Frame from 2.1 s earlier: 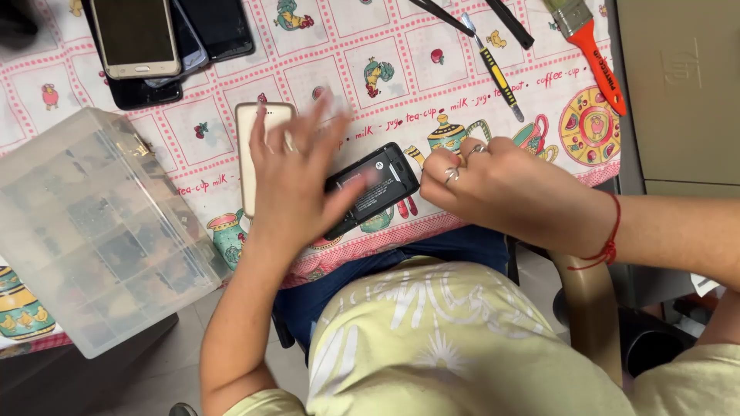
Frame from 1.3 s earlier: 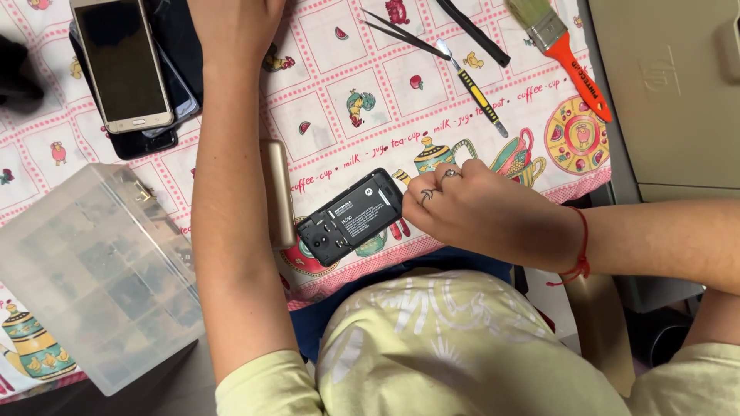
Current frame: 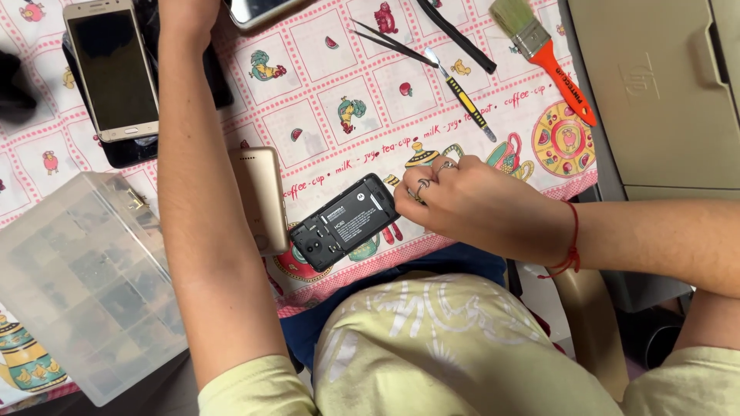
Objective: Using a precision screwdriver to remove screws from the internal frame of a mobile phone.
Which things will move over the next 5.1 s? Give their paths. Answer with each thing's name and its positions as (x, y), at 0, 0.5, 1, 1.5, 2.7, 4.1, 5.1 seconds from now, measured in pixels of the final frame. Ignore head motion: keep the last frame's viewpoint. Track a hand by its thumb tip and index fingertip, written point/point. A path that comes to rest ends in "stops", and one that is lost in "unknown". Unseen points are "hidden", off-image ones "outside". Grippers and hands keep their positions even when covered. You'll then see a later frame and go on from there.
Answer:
yellow and black precision screwdriver: hidden hidden hidden (406, 217) (425, 217) hidden (421, 173)
left hand: (300, 21)/outside (284, 77)/(255, 43) (371, 245)/(355, 206) (371, 241)/(353, 208) (371, 240)/(353, 211) (372, 240)/(354, 209) (372, 241)/(354, 204)
right hand: (442, 191)/(414, 185) (432, 190)/(438, 206) (428, 208)/(431, 217) (452, 205)/(438, 218) (459, 199)/(452, 206) (394, 155)/(365, 122) (421, 183)/(418, 166)

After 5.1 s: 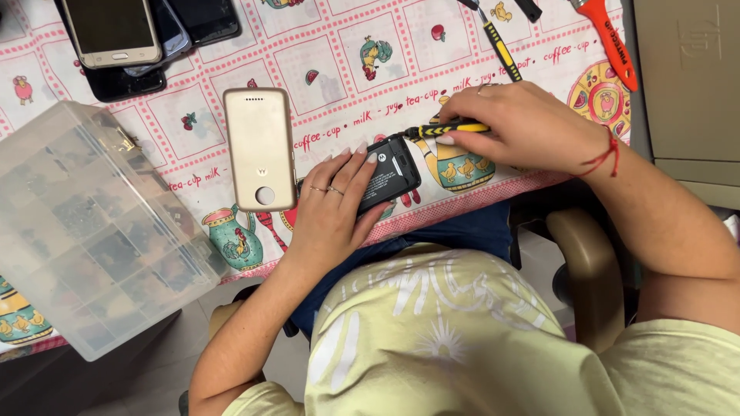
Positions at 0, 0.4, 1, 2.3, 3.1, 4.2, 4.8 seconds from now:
yellow and black precision screwdriver: (451, 129) (456, 135) (439, 130) (415, 139) (411, 138) hidden hidden
right hand: (451, 140)/(447, 122) (458, 143)/(450, 126) (445, 138)/(443, 123) (417, 134)/(448, 123) (437, 152)/(428, 122) (452, 139)/(430, 127) (431, 146)/(435, 129)

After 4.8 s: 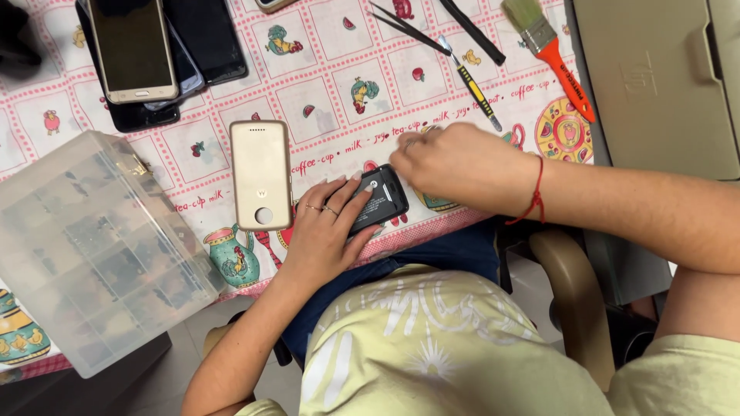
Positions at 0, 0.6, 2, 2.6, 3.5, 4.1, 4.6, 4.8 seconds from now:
right hand: (414, 169)/(417, 155) (433, 159)/(414, 153) (419, 151)/(425, 154) (407, 161)/(409, 164) (411, 165)/(410, 164) (410, 159)/(405, 154) (432, 162)/(430, 156) (427, 169)/(413, 164)

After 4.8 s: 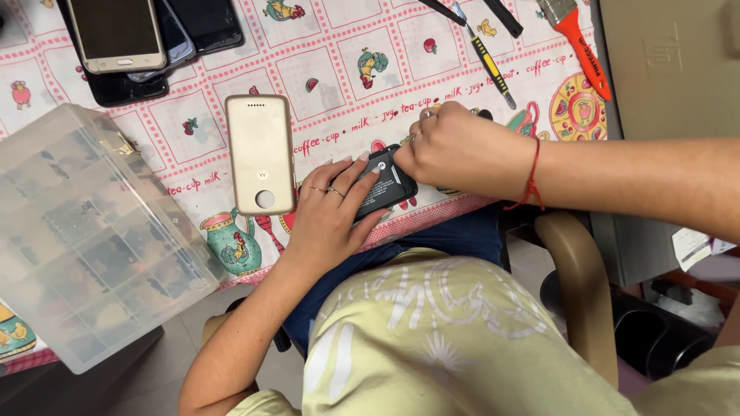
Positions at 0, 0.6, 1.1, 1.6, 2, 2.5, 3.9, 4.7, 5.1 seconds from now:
yellow and black precision screwdriver: (445, 129) (433, 129) (435, 133) (436, 137) (427, 129) (434, 129) (423, 141) hidden hidden
right hand: (439, 148)/(424, 143) (430, 135)/(433, 127) (411, 139)/(424, 112) (413, 145)/(460, 115) (415, 144)/(417, 120) (426, 140)/(393, 130) (429, 144)/(462, 131) (453, 136)/(427, 134) (421, 141)/(408, 136)

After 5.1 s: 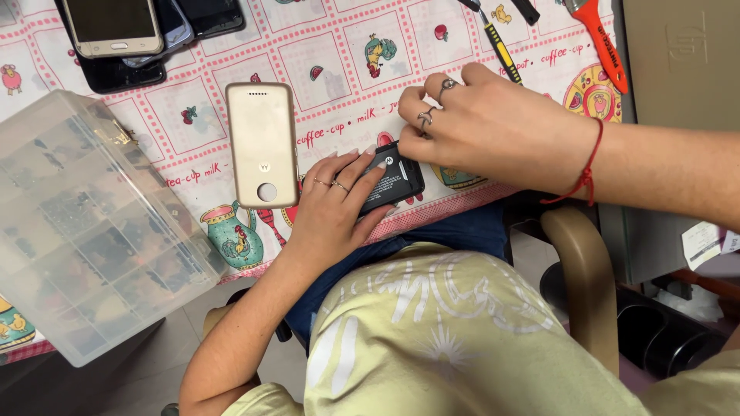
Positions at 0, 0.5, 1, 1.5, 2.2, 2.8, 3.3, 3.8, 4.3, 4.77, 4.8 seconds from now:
yellow and black precision screwdriver: hidden hidden (428, 133) (436, 87) (455, 97) (470, 105) (466, 145) (462, 145) (426, 150) hidden hidden
right hand: (433, 134)/(419, 129) (440, 121)/(433, 107) (440, 126)/(458, 127) (442, 81)/(470, 78) (470, 129)/(398, 76) (470, 112)/(453, 101) (460, 154)/(450, 144) (460, 153)/(451, 145) (427, 149)/(470, 146) (448, 153)/(456, 164) (445, 153)/(454, 164)

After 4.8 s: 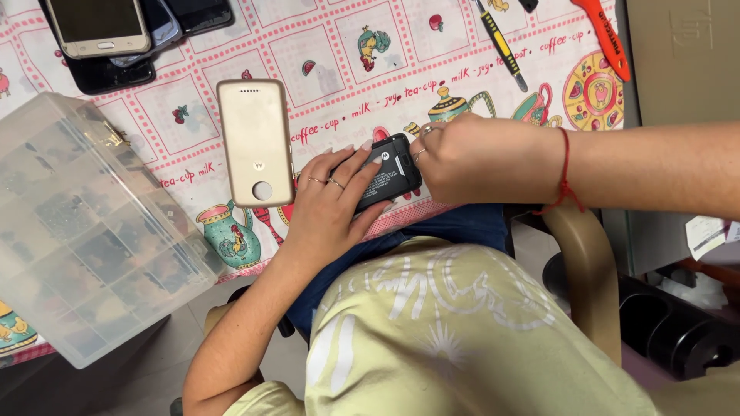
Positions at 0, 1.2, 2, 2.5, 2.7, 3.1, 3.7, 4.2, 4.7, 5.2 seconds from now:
right hand: (443, 146)/(452, 157) (446, 147)/(452, 158) (436, 159)/(442, 156) (440, 136)/(446, 146) (439, 134)/(432, 136) (441, 136)/(441, 136) (446, 137)/(438, 132) (444, 135)/(436, 130) (444, 139)/(437, 139) (446, 141)/(440, 139)

